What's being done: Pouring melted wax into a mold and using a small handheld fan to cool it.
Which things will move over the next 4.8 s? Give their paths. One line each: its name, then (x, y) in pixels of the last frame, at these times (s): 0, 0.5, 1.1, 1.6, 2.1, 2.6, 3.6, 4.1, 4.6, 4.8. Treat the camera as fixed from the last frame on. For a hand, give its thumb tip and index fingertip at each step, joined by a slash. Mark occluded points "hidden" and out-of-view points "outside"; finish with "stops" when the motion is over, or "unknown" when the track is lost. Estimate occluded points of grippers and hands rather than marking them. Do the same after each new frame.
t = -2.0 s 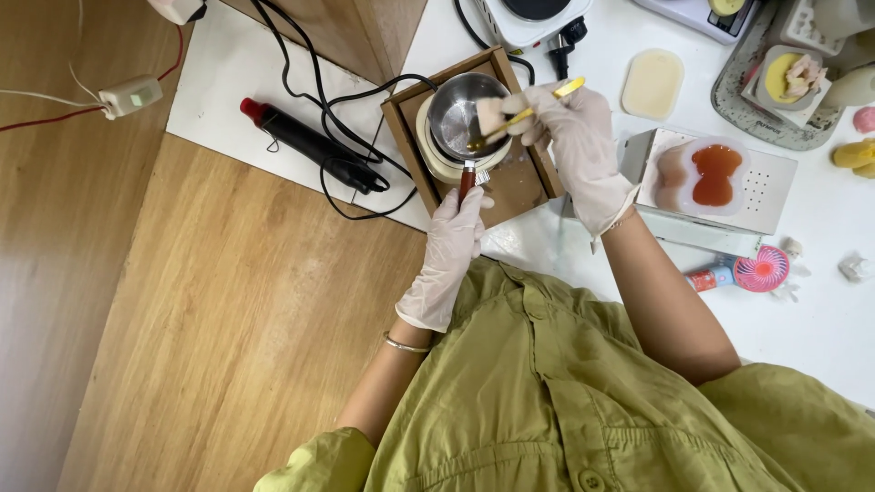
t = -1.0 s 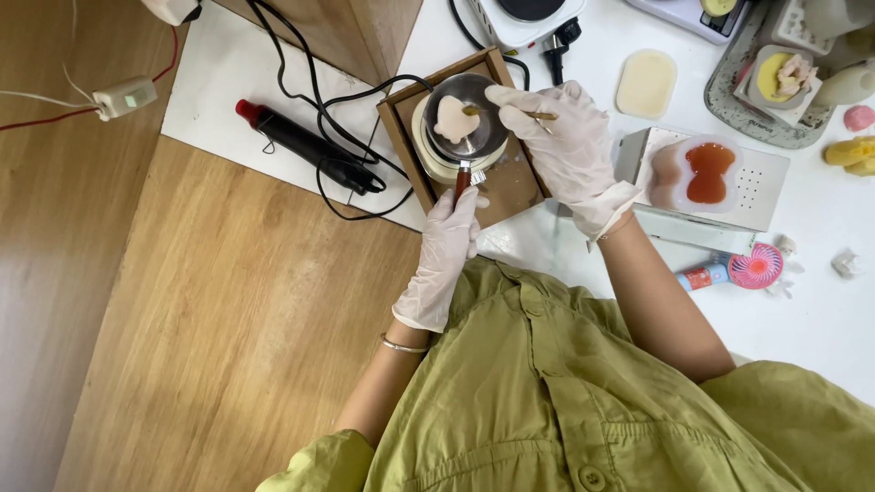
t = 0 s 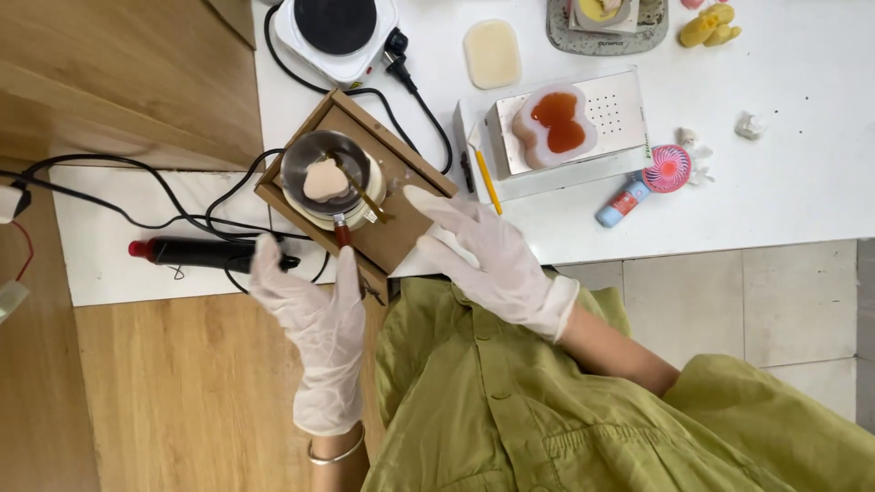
blue and pink handheld fan: (655, 179) (655, 179) (676, 181) (753, 145) (681, 102) (670, 99) (639, 116) (630, 124) (620, 132) (620, 132)
bear-shaped silicone mold: (554, 126) (554, 126) (554, 126) (554, 126) (554, 126) (554, 126) (572, 153) stops
left hand: (356, 254)/(284, 241) (566, 240)/(523, 188) (577, 218)/(550, 185) (591, 200)/(516, 135) (580, 190)/(504, 123) (577, 199)/(517, 128) (601, 198)/(544, 117) stops
right hand: (428, 251)/(421, 200) (662, 222)/(672, 233) (661, 191)/(655, 196) (745, 173)/(746, 168) (684, 145)/(711, 125) (676, 137)/(702, 117) (650, 149)/(683, 121) (640, 156)/(672, 128) (640, 162)/(663, 133) (640, 161)/(664, 131)

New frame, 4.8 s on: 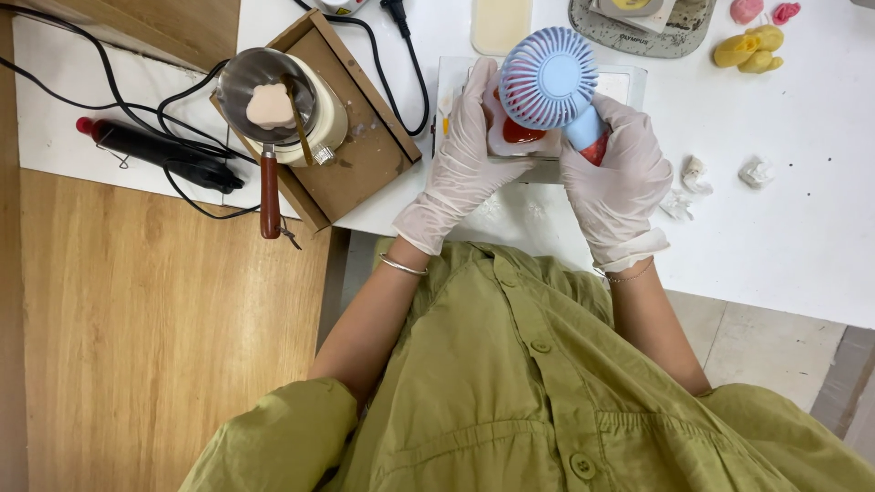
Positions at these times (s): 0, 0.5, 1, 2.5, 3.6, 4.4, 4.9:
blue and pink handheld fan: (558, 93) (565, 90) (569, 90) (567, 71) (559, 85) (513, 210) (498, 206)
left hand: (534, 165)/(480, 61) (531, 166)/(483, 65) (530, 167)/(488, 66) (529, 164)/(484, 62) (525, 161)/(481, 66) (501, 130)/(486, 77) (532, 175)/(486, 79)
right hand: (570, 131)/(597, 99) (578, 137)/(602, 103) (580, 129)/(609, 101) (586, 94)/(606, 66) (589, 109)/(600, 78) (521, 244)/(545, 203) (514, 237)/(529, 192)

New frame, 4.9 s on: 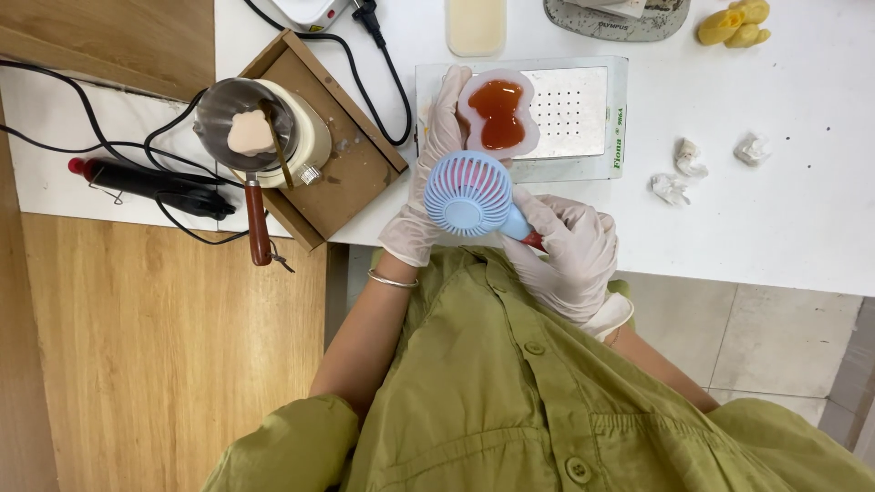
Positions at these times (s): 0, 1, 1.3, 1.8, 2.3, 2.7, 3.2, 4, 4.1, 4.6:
blue and pink handheld fan: (481, 202) (489, 191) (486, 189) (475, 179) (501, 159) (540, 99) (557, 86) (556, 84) (573, 75) (512, 111)
left hand: (519, 165)/(459, 73) (503, 162)/(453, 76) (511, 162)/(456, 72) (501, 159)/(461, 77) (515, 168)/(454, 76) stops
right hand: (502, 232)/(510, 186) (507, 220)/(521, 177) (506, 226)/(517, 179) (492, 219)/(510, 167) (509, 202)/(537, 154) (545, 150)/(575, 114) (556, 136)/(589, 98) (555, 132)/(591, 92) (573, 123)/(606, 83) (518, 159)/(543, 111)

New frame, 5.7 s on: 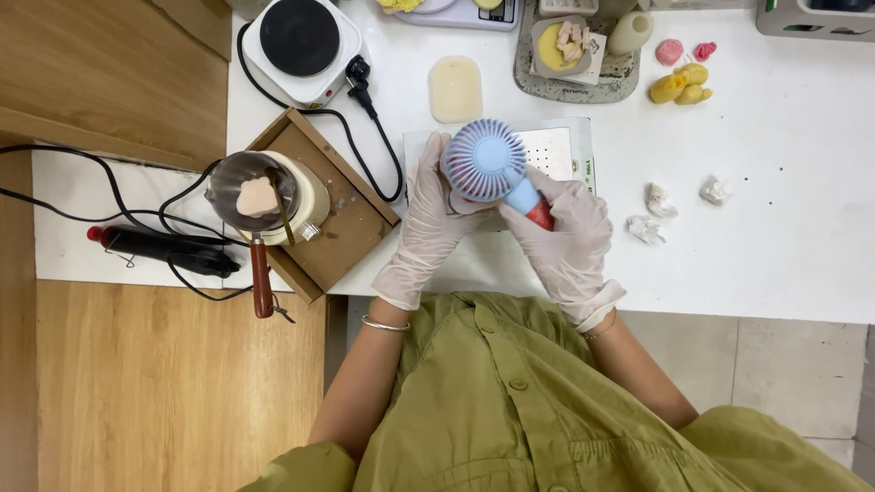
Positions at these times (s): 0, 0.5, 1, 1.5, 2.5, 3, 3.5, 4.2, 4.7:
blue and pink handheld fan: (495, 172) (479, 175) (459, 193) (504, 170) (495, 175) (464, 233) (511, 215) (540, 201) (482, 191)
left hand: (499, 213)/(433, 136) (489, 209)/(425, 132) (476, 200)/(447, 139) (498, 216)/(433, 137) (499, 214)/(434, 139) (487, 206)/(443, 144) (490, 210)/(440, 139) (497, 217)/(433, 137) (500, 225)/(433, 142)
right hand: (502, 213)/(526, 167) (489, 213)/(510, 166) (475, 229)/(486, 187) (509, 209)/(530, 168) (500, 215)/(519, 173) (483, 265)/(492, 219) (517, 248)/(541, 213) (542, 232)/(573, 200) (493, 225)/(513, 184)

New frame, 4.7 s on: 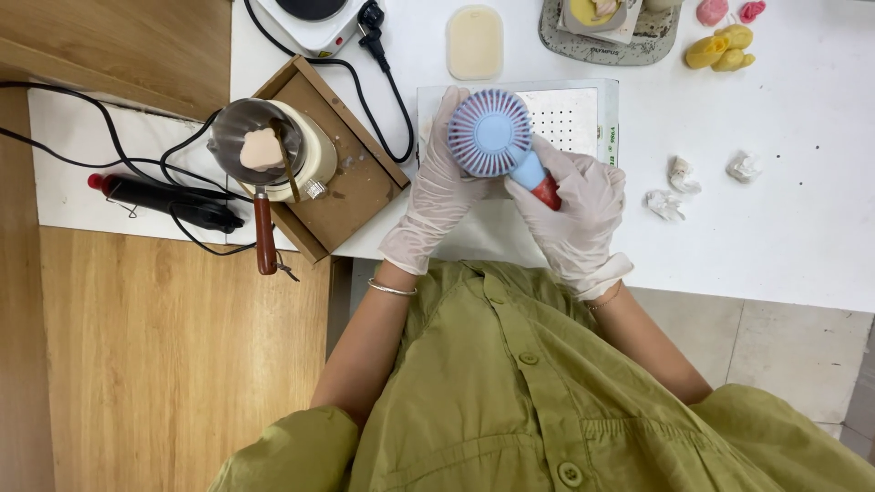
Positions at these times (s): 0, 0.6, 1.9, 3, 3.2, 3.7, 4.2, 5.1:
blue and pink handheld fan: (502, 148) (500, 127) (503, 147) (502, 149) (528, 129) (510, 145) (508, 161) (564, 157)
right hand: (510, 186)/(536, 141) (507, 169)/(531, 122) (511, 189)/(535, 141) (510, 190)/(536, 147) (531, 170)/(561, 128) (517, 185)/(543, 144) (519, 202)/(541, 159) (562, 192)/(600, 157)

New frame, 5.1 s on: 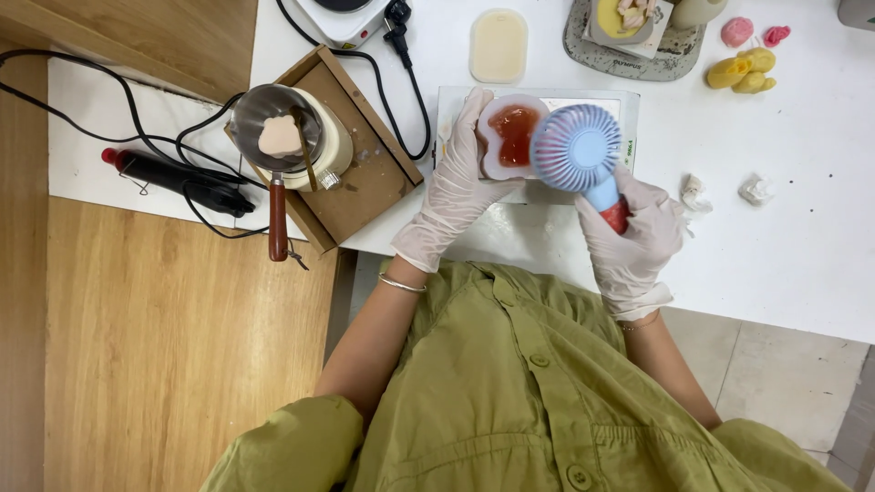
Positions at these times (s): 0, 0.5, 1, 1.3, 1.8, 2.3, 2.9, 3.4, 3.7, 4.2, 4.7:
blue and pink handheld fan: (584, 163) (590, 169) (594, 169) (593, 163) (577, 146) (573, 140) (577, 140) (575, 138) (575, 137) (574, 133) (578, 76)
left hand: (527, 185)/(479, 92) (527, 186)/(480, 91) (521, 185)/(480, 91) (531, 190)/(474, 88) (540, 189)/(480, 81) (540, 175)/(491, 79) (490, 46)/(544, 88) (511, 58)/(546, 73) (508, 50)/(544, 70) (487, 50)/(524, 35) (461, 147)/(438, 91)
right hand: (579, 198)/(620, 165) (585, 203)/(625, 171) (586, 205)/(621, 177) (592, 199)/(603, 183) (579, 179)/(584, 168) (575, 171)/(578, 166) (577, 169)/(583, 163) (575, 169)/(581, 163) (576, 167)/(581, 162) (576, 163)/(581, 158) (591, 113)/(598, 98)

